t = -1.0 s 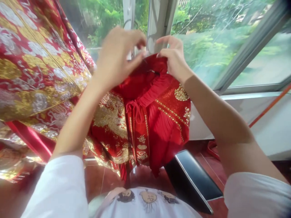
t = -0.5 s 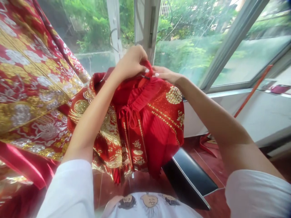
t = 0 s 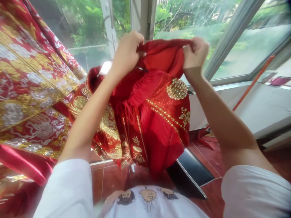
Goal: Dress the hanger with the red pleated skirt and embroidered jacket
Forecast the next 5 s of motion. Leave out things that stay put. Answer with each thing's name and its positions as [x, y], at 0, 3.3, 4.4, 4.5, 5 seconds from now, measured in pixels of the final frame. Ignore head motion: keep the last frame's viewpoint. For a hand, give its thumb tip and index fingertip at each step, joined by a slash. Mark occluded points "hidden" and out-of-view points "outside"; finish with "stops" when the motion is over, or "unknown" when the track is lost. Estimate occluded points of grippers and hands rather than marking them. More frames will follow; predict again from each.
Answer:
red jacket with gold embroidery: [108, 118] [135, 111] [134, 114] stops
right hand: [182, 51]/[176, 54] [145, 71]/[146, 69] [145, 161]/[152, 142] [139, 141]/[134, 126] [158, 66]/[159, 73]

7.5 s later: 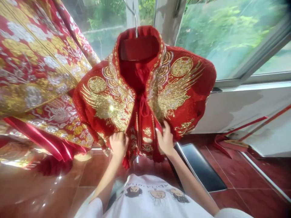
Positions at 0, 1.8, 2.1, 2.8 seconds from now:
red jacket with gold embroidery: [152, 100] [143, 106] stops
left hand: [126, 136]/[126, 138] [141, 153]/[136, 149] [146, 153]/[145, 154] [146, 151]/[146, 154]
right hand: [157, 130]/[162, 118] [152, 156]/[155, 154] [152, 156]/[155, 155] [150, 155]/[153, 151]

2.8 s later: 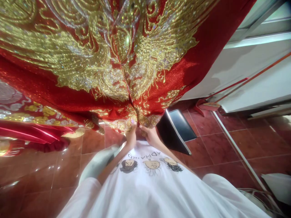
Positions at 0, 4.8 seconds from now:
left hand: [135, 123]/[136, 126] [126, 134]/[123, 128]

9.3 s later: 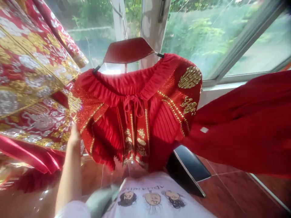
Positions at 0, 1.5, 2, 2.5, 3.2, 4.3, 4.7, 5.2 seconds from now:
red pleated skirt: [136, 118] [127, 121] [133, 122] [132, 119] [129, 115] [129, 119] [133, 122] [138, 125]

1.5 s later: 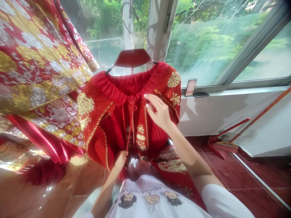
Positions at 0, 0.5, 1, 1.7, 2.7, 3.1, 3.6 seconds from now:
red pleated skirt: [132, 121] [137, 121] [136, 119] [133, 114] [133, 118] [137, 122] [141, 126]
left hand: [132, 150]/[130, 156] [138, 116]/[140, 104] [129, 117]/[133, 112] [129, 121]/[135, 121] [99, 99]/[94, 96] unknown
right hand: [149, 105]/[143, 98] [144, 119]/[141, 97] unknown

